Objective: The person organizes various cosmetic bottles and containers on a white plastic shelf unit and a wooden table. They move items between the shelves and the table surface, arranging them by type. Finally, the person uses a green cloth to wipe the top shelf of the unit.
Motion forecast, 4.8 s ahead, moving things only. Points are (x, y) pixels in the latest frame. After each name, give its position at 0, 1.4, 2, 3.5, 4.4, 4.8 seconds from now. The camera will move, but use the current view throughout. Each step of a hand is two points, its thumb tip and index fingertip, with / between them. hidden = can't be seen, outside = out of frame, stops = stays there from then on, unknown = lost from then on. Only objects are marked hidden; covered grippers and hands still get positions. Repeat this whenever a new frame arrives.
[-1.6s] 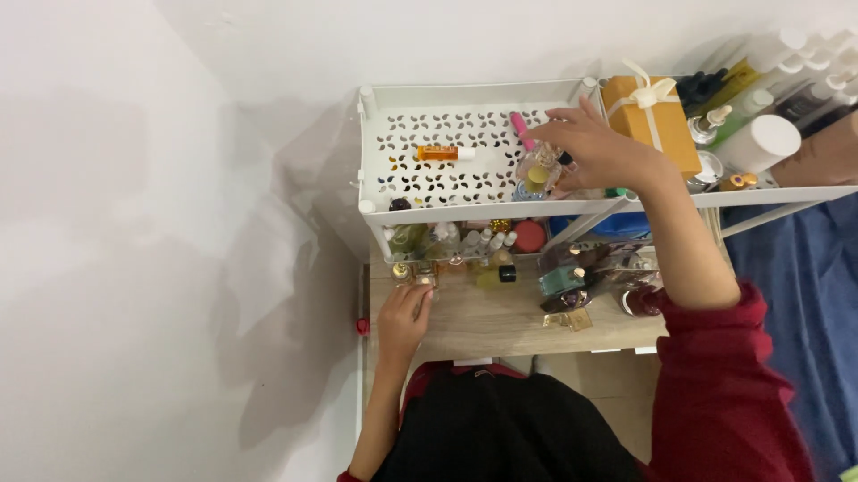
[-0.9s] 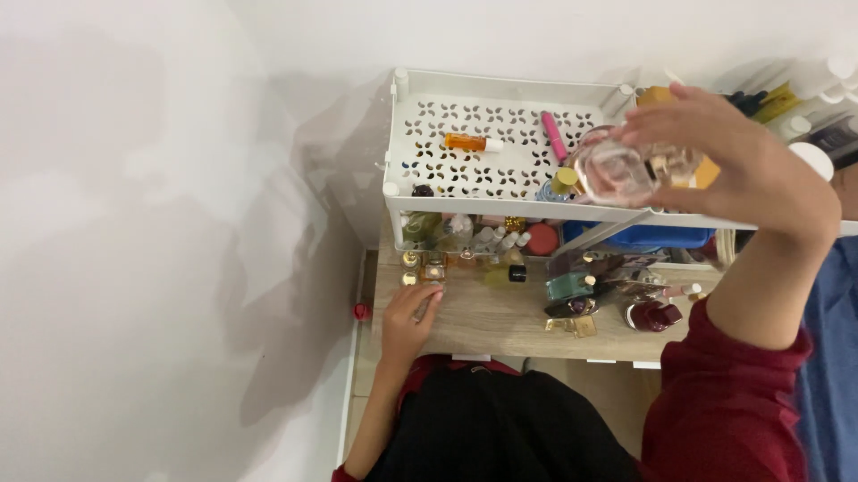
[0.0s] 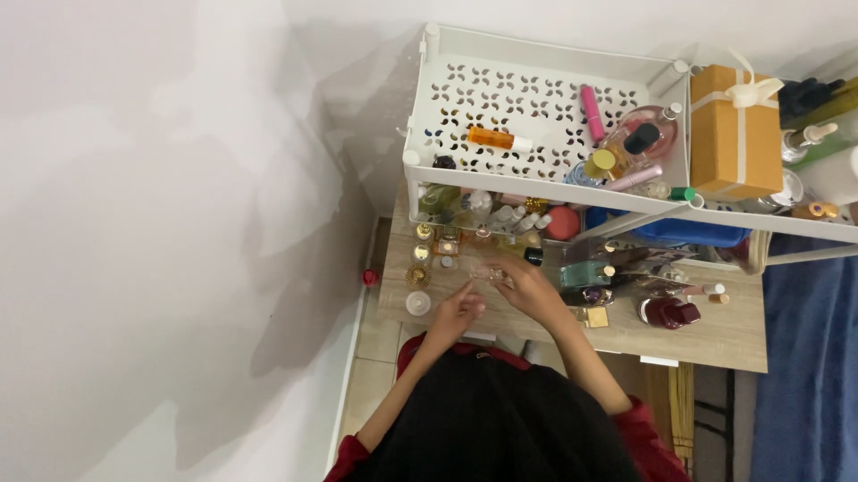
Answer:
clear square perfume bottle: (485, 274) (480, 246) (471, 237) stops
blue bottle with yellow cap: (590, 169) (590, 169) (586, 168) (448, 276) stops
amber perfume bottle with black cap: (630, 147) (630, 147) (630, 147) (630, 147) (630, 147) (617, 131)
left hand: (482, 307)/(473, 278) (480, 276)/(481, 260) (475, 284)/(474, 266) (453, 297)/(453, 282) (510, 292)/(521, 254) (603, 143)/(644, 81)
right hand: (495, 285)/(487, 260) (489, 264)/(484, 247) (567, 174)/(593, 147) (445, 285)/(445, 265) (577, 267)/(577, 252) (657, 185)/(668, 165)

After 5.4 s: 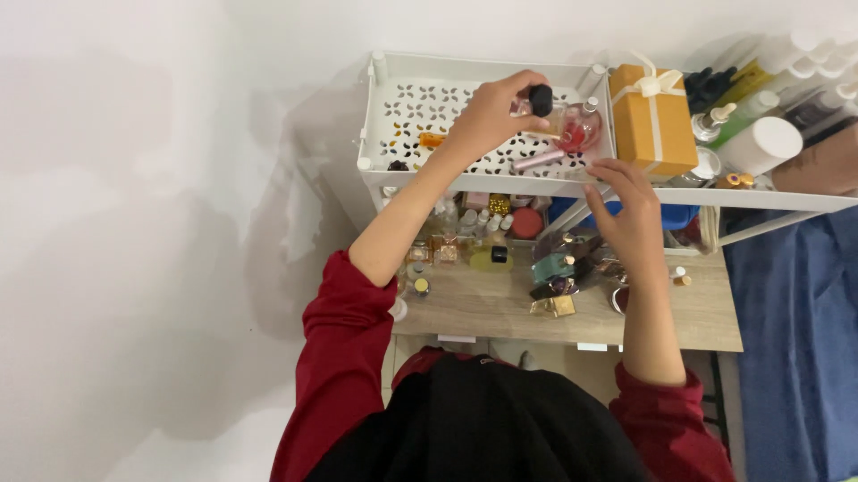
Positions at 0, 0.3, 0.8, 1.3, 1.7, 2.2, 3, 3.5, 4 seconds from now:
blue bottle with yellow cap: (420, 287) (420, 287) (420, 287) (431, 287) (457, 283) stops
amber perfume bottle with black cap: (536, 110) (489, 144) (373, 269) (381, 289) (407, 285) (421, 289) (413, 286) stops
left hand: (549, 130)/(546, 92) (500, 164)/(493, 115) (383, 280)/(364, 254) (391, 298)/(376, 276) (419, 294)/(409, 272) (419, 297)/(422, 279) (412, 292)/(412, 274) (443, 316)/(444, 299) (439, 308)/(430, 285)
right hand: (586, 190)/(591, 168) (582, 193)/(589, 174) (432, 296)/(425, 277) (442, 294)/(438, 276) (460, 293)/(461, 276) (466, 292)/(470, 276) (463, 294)/(466, 276) stops

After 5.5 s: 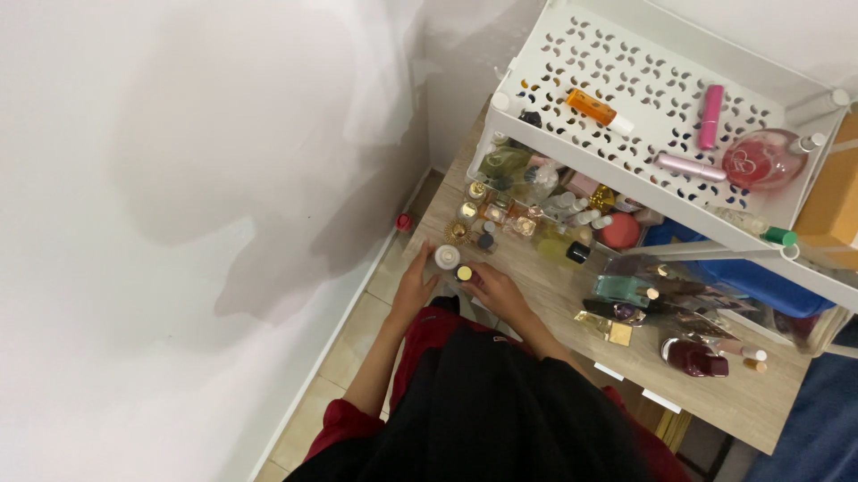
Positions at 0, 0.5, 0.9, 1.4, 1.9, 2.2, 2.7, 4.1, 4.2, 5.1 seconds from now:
blue bottle with yellow cap: (464, 273) (482, 279) (539, 295) (557, 302) (577, 304) (588, 311) stops
round pink perfume bottle: (764, 159) (764, 159) (764, 159) (764, 159) (764, 159) (764, 159) (778, 182) (684, 417) (684, 417) (696, 411)
left hand: (441, 278)/(425, 237) (453, 284)/(434, 244) (466, 287)/(439, 240) (524, 308)/(533, 288) (541, 322)/(545, 291) (527, 308)/(534, 284) (509, 321)/(517, 304) (675, 396)/(665, 353) (674, 392)/(665, 353) (657, 385)/(655, 350)
right hand: (462, 287)/(467, 264) (482, 292)/(488, 273) (532, 303)/(546, 293) (558, 310)/(566, 301) (578, 324)/(593, 309) (794, 249)/outside (746, 216)/(817, 136) (659, 420)/(703, 406) (661, 421)/(704, 406) (669, 416)/(717, 397)

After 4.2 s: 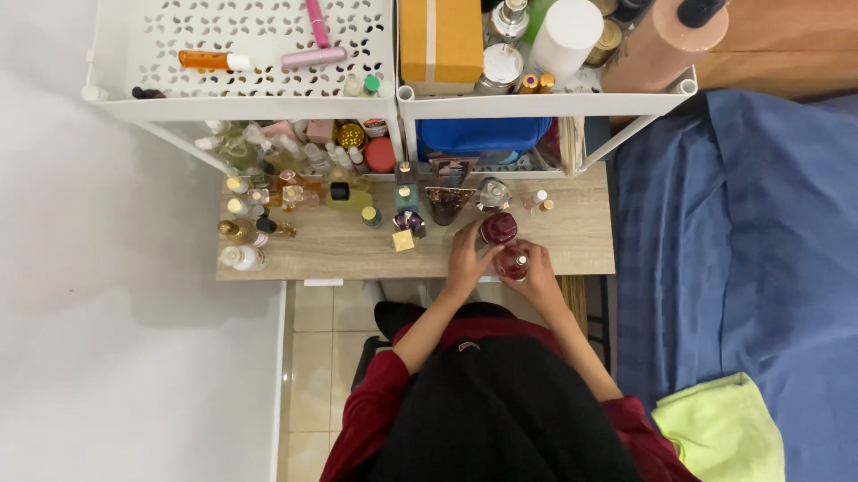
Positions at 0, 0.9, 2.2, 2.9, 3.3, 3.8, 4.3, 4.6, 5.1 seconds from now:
round pink perfume bottle: (512, 262) (519, 252) (467, 254) stops
roll-on bottle with green cap: (371, 84) (371, 84) (380, 90) (242, 181) (245, 185) (238, 171) (260, 175) (260, 174) (270, 175)
small clear glass vial: (353, 86) (353, 86) (360, 95) (260, 200) (238, 198) (233, 185) (252, 189) (253, 188) (265, 190)
orange roll-on bottle with white cap: (214, 60) (214, 60) (214, 60) (214, 60) (237, 74) (212, 173) (251, 182) (251, 181) (267, 184)
pale pink atomizer tube: (314, 58) (314, 58) (314, 58) (314, 58) (314, 58) (314, 58) (317, 71) (328, 68) (285, 178)
left hand: (503, 247)/(480, 218) (489, 249)/(472, 221) (265, 221)/(267, 201) (277, 216)/(288, 166) (234, 206)/(251, 186) (227, 185)/(251, 171) (247, 192)/(270, 176) (250, 190)/(267, 174) (263, 194)/(278, 184)
right hand: (502, 277)/(520, 243) (510, 270)/(530, 230) (362, 100)/(347, 81) (219, 210)/(207, 188) (257, 81)/(254, 63) (236, 174)/(224, 147) (308, 84)/(311, 59) (337, 75)/(340, 59) (269, 160)/(263, 143)

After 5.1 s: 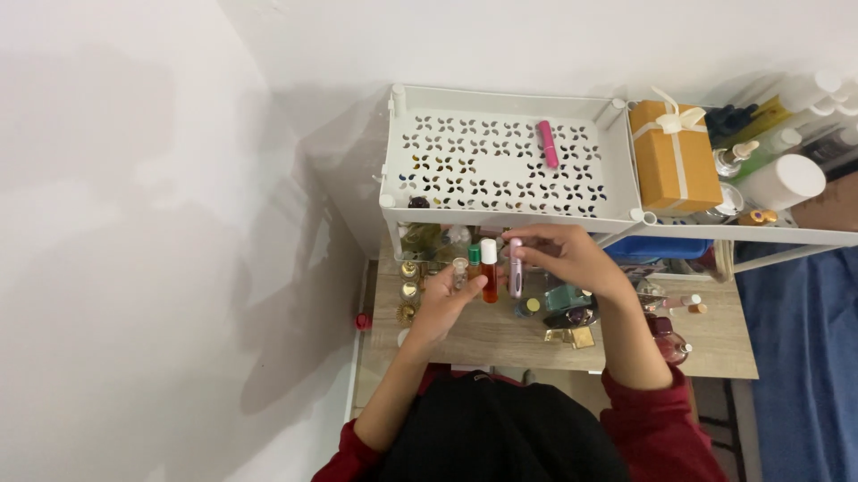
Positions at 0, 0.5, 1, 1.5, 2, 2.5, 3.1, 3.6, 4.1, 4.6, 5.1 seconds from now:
roll-on bottle with green cap: (473, 260) (471, 280) (468, 283) (460, 279) (451, 277) (432, 274) (420, 279) (421, 284) (505, 287) (584, 306) (602, 334)
small clear glass vial: (460, 272) (457, 288) (456, 289) (450, 290) (440, 288) (423, 285) (412, 291) (412, 294) (493, 294) (573, 318) (596, 348)
orange roll-on bottle with white cap: (489, 270) (485, 291) (482, 291) (474, 289) (464, 284) (447, 281) (434, 285) (436, 291) (523, 296) (608, 313) (629, 337)
pale pink atomizer tube: (516, 268) (498, 292) (494, 294) (486, 291) (478, 287) (460, 282) (446, 285) (448, 290) (533, 304) (618, 319) (636, 337)
hot pink atomizer tube: (548, 143) (548, 143) (548, 143) (548, 143) (545, 140) (506, 119) (444, 187) (509, 172) (783, 330) (724, 325) (702, 313)
tiny bottle with dark cap: (418, 202) (418, 202) (418, 202) (418, 202) (418, 202) (418, 202) (421, 199) (488, 179) (782, 314) (736, 319) (724, 310)
left hand: (481, 279)/(486, 269) (477, 296)/(481, 292) (486, 304)/(483, 295) (484, 299)/(476, 289) (476, 295)/(469, 288) (459, 290)/(450, 283) (446, 293)/(439, 286) (447, 300)/(440, 293) (526, 312)/(516, 299) (609, 330)/(598, 320) (631, 348)/(616, 337)
right hand: (519, 254)/(506, 237) (495, 276)/(493, 263) (491, 279)/(490, 268) (485, 277)/(483, 266) (532, 161)/(552, 129) (516, 129)/(520, 116) (436, 201)/(406, 191) (493, 189)/(480, 161) (740, 329)/(754, 301) (700, 322)/(704, 306) (687, 317)/(692, 297)

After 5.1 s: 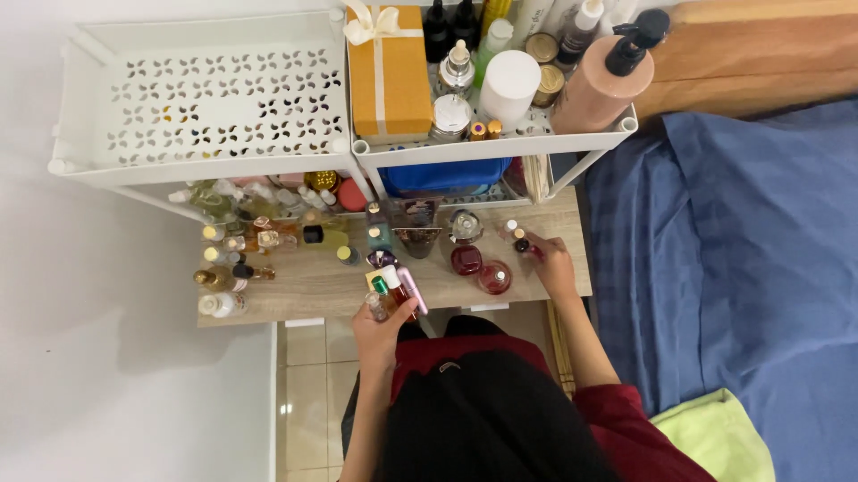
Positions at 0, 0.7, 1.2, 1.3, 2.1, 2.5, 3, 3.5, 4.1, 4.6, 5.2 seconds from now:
roll-on bottle with green cap: (382, 291) (408, 282) (451, 264) (466, 263) (453, 262) (458, 261) (506, 270) (546, 259) (530, 254) stops
small clear glass vial: (375, 305) (401, 294) (441, 276) (456, 273) (444, 271) (448, 270) (491, 275) (487, 253) (477, 254) (478, 255) (484, 258)
orange roll-on bottle with white cap: (398, 291) (425, 283) (465, 271) (479, 272) (465, 269) (469, 268) (515, 274) (559, 263) (543, 259) (543, 257) (539, 253)
pale pink atomizer tube: (413, 289) (438, 283) (479, 274) (491, 275) (526, 235) stops
hot pink atomizer tube: (534, 249) (530, 221) (529, 220) (522, 217) stops
left hand: (412, 300)/(401, 291) (438, 294)/(427, 284) (476, 284)/(468, 277) (487, 284)/(482, 276) (475, 279)/(475, 271) (478, 278)/(476, 267) (511, 298)/(507, 285) (504, 260)/(509, 239) (496, 257)/(501, 242) (497, 259)/(502, 246) (505, 265)/(509, 250)
right hand: (527, 255)/(530, 233) (536, 226)/(543, 217) (546, 234)/(548, 222) (524, 255)/(524, 234) (532, 237)/(541, 232) (531, 234)/(541, 226) (506, 278)/(506, 257) (540, 265)/(544, 249) (525, 259)/(528, 241) (525, 258)/(530, 236) (527, 262)/(539, 230)

